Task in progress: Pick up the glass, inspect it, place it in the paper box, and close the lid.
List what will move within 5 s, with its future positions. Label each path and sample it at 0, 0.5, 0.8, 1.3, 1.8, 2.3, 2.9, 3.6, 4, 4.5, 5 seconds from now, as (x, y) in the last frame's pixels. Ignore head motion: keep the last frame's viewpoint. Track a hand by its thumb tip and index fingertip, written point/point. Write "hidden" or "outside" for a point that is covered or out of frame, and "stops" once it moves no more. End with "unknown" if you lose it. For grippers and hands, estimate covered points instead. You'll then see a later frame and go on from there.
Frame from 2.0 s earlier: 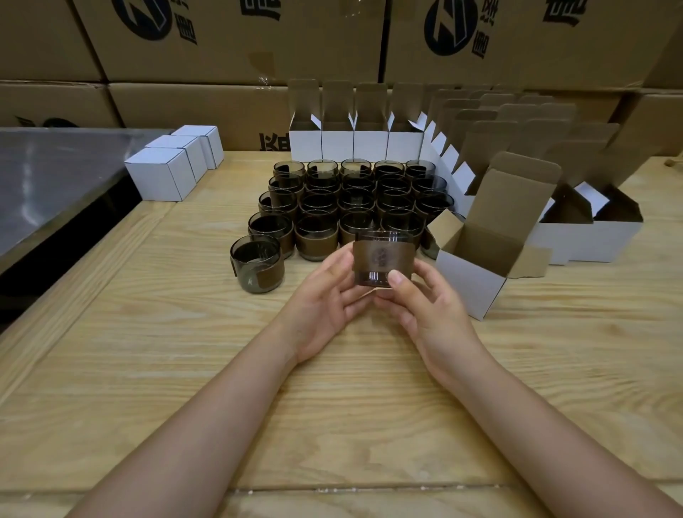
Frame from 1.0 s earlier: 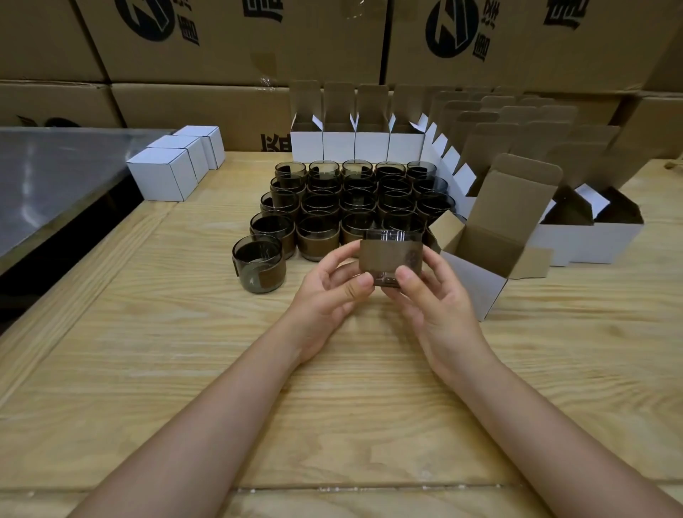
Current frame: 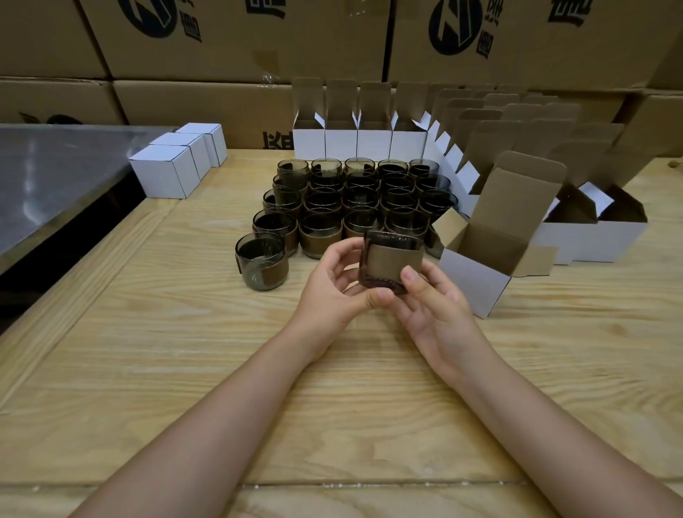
smoked glass with brown sleeve: (391, 263) (393, 258) (384, 254) (384, 264) (387, 259) (392, 270) (400, 273) (446, 262) (475, 247) (466, 262) (451, 272)
white paper box: (480, 267) (480, 267) (480, 267) (480, 267) (480, 267) (480, 267) (480, 267) (495, 269) (479, 282) (450, 289) (456, 301)
left hand: (402, 302)/(370, 243) (388, 281)/(387, 257) (386, 283)/(373, 246) (405, 305)/(366, 242) (404, 293)/(386, 247) (417, 314)/(375, 240) (418, 315)/(392, 256) (477, 299)/(458, 266) (488, 288)/(444, 263) (485, 323)/(391, 268) (459, 328)/(416, 286)
right hand: (406, 272)/(391, 253) (419, 259)/(385, 254) (416, 258)/(409, 252) (392, 275)/(405, 244) (410, 267)/(392, 248) (405, 273)/(401, 246) (397, 272)/(414, 229) (429, 254)/(444, 215) (458, 239)/(473, 199) (436, 263)/(452, 216) (431, 280)/(439, 248)

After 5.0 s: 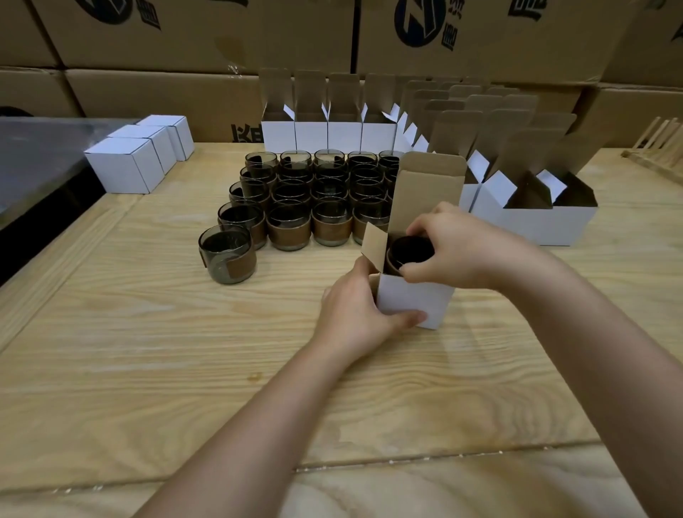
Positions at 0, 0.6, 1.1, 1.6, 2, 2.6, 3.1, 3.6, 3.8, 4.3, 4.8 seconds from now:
white paper box: (417, 285) (420, 279) (422, 277) (422, 276) (423, 274) (404, 269) (409, 273) (408, 273) (408, 272) (401, 272) (390, 267)
left hand: (424, 313)/(382, 274) (416, 303)/(384, 265) (416, 283)/(375, 222) (409, 278)/(387, 217) (406, 277)/(408, 240) (403, 266)/(374, 226) (391, 249)/(387, 229) (389, 259)/(393, 244) (387, 262)/(395, 251) (391, 266)/(380, 266) (374, 285)/(366, 259)
right hand: (394, 266)/(403, 235) (400, 257)/(415, 229) (515, 233)/(504, 213) (432, 246)/(428, 220) (441, 240)/(450, 209) (431, 244)/(423, 233) (420, 252)/(420, 233) (416, 266)/(414, 245) (414, 268)/(423, 256) (407, 278)/(420, 275) (411, 283)/(410, 236)

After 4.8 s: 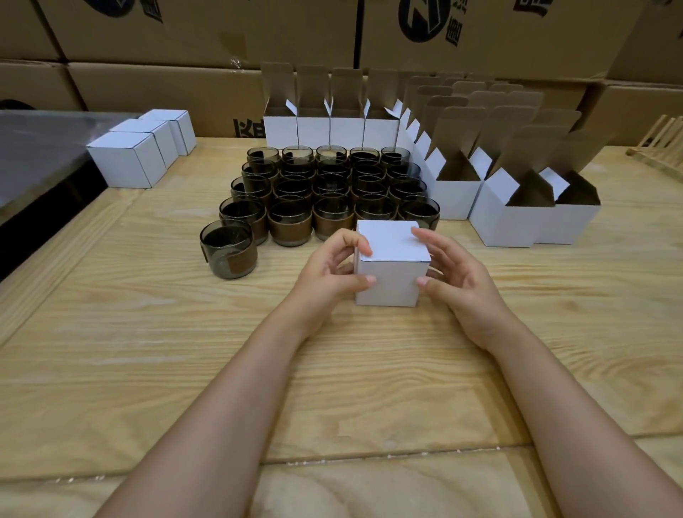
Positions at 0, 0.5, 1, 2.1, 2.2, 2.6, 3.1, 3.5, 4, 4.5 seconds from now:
white paper box: (391, 264) (376, 268) (323, 288) (104, 169) (106, 168) (103, 173) stops
smoked glass with brown sleeve: (228, 249) (228, 249) (228, 249) (228, 249) (228, 249) (228, 249) (228, 249) (292, 260) (354, 259) (347, 247)
left hand: (374, 281)/(367, 255) (376, 281)/(365, 226) (359, 338)/(302, 262) (141, 193)/(78, 205) (141, 193)/(79, 205) (136, 195)/(82, 210) (257, 247)/(181, 235) (317, 269)/(265, 251) (359, 280)/(343, 231) (374, 283)/(343, 222)
right hand: (411, 280)/(411, 232) (399, 281)/(411, 238) (369, 291)/(363, 267) (389, 278)/(372, 277) (391, 277)/(372, 276) (389, 273)/(371, 274) (386, 270)/(372, 275) (371, 270)/(363, 268) (379, 244)/(364, 236) (353, 257)/(361, 225)

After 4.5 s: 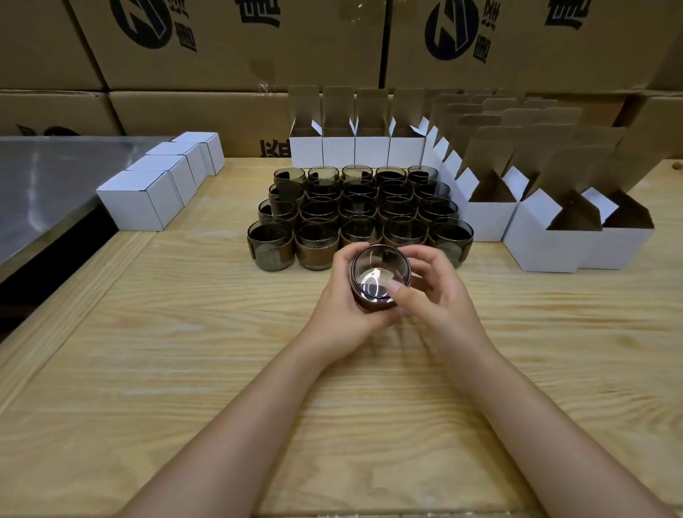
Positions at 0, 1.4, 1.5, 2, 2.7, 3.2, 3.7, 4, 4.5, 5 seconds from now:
smoked glass with brown sleeve: (379, 277) (386, 283) (381, 279) (377, 273) (400, 271) (392, 286) (407, 296) (399, 290) (395, 285) (395, 283)
left hand: (406, 314)/(373, 248) (409, 315)/(385, 253) (404, 311)/(380, 250) (404, 305)/(379, 248) (420, 312)/(387, 228) (413, 311)/(392, 246) (419, 325)/(408, 257) (410, 322)/(401, 256) (422, 314)/(408, 249) (427, 311)/(396, 242)
right hand: (386, 289)/(393, 254) (412, 257)/(390, 241) (402, 265)/(388, 236) (371, 305)/(382, 238) (435, 248)/(385, 258) (423, 250)/(380, 264) (387, 274)/(383, 274) (367, 303)/(385, 263) (416, 255)/(388, 243) (422, 255)/(373, 275)

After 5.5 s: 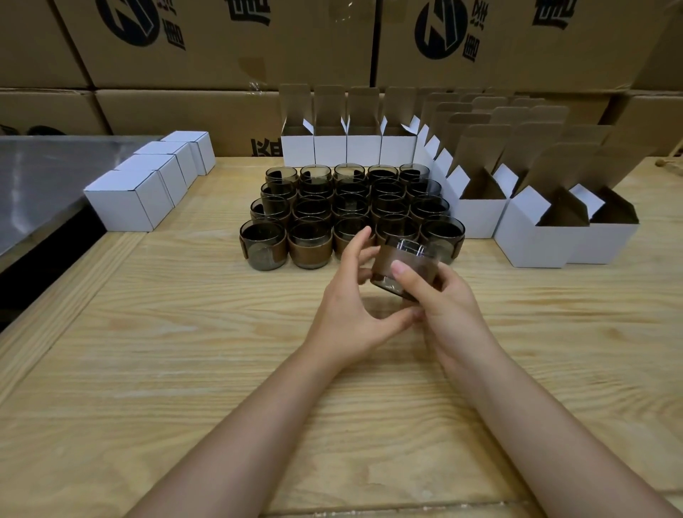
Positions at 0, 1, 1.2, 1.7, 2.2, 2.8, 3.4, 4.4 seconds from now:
smoked glass with brown sleeve: (403, 268) (403, 249) (395, 254) (393, 259) (392, 259) (385, 261) (396, 264) (392, 259)
left hand: (424, 312)/(378, 227) (398, 273)/(354, 222) (390, 271)/(368, 222) (407, 289)/(373, 221) (424, 294)/(364, 217) (412, 295)/(376, 226) (418, 300)/(377, 220) (411, 292)/(356, 215)
right hand: (393, 270)/(396, 257) (409, 257)/(389, 246) (401, 262)/(377, 254) (396, 267)/(402, 246) (419, 250)/(374, 252) (405, 261)/(396, 245) (419, 254)/(374, 254) (418, 250)/(379, 248)

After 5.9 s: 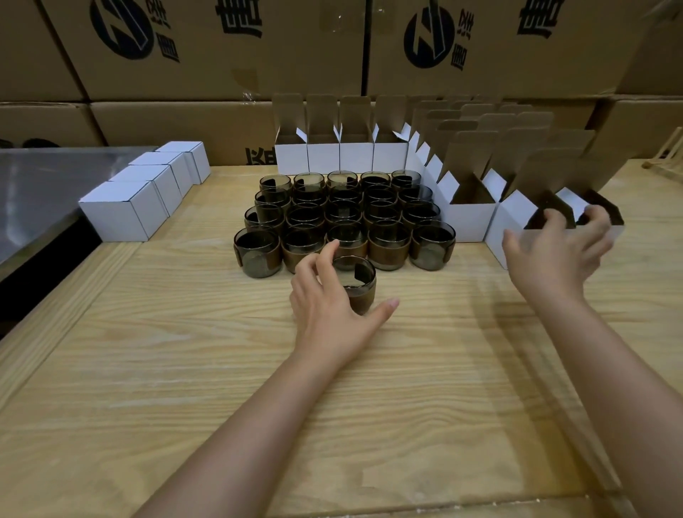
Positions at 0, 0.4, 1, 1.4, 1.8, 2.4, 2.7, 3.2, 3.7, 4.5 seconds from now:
smoked glass with brown sleeve: (351, 285) (351, 285) (351, 285) (351, 285) (351, 285) (351, 285) (351, 285) (351, 285) (336, 276) (426, 281)
white paper box: (528, 233) (520, 249) (422, 306) (424, 310) (425, 310) (457, 321) (460, 320) (458, 319) (440, 322) (418, 325)
left hand: (396, 297)/(334, 235) (390, 282)/(339, 232) (416, 318)/(409, 260) (422, 312)/(391, 261) (430, 316)/(380, 255) (439, 338)/(389, 295) (446, 336)/(394, 297) (367, 280)/(363, 239) (343, 281)/(323, 233) (419, 293)/(434, 242)
right hand: (509, 233)/(545, 221) (516, 251)/(524, 252) (436, 302)/(424, 291) (483, 266)/(472, 262) (484, 287)/(464, 258) (496, 282)/(479, 235) (477, 284)/(478, 236) (483, 290)/(478, 238) (465, 290)/(462, 238) (440, 287)/(440, 237)

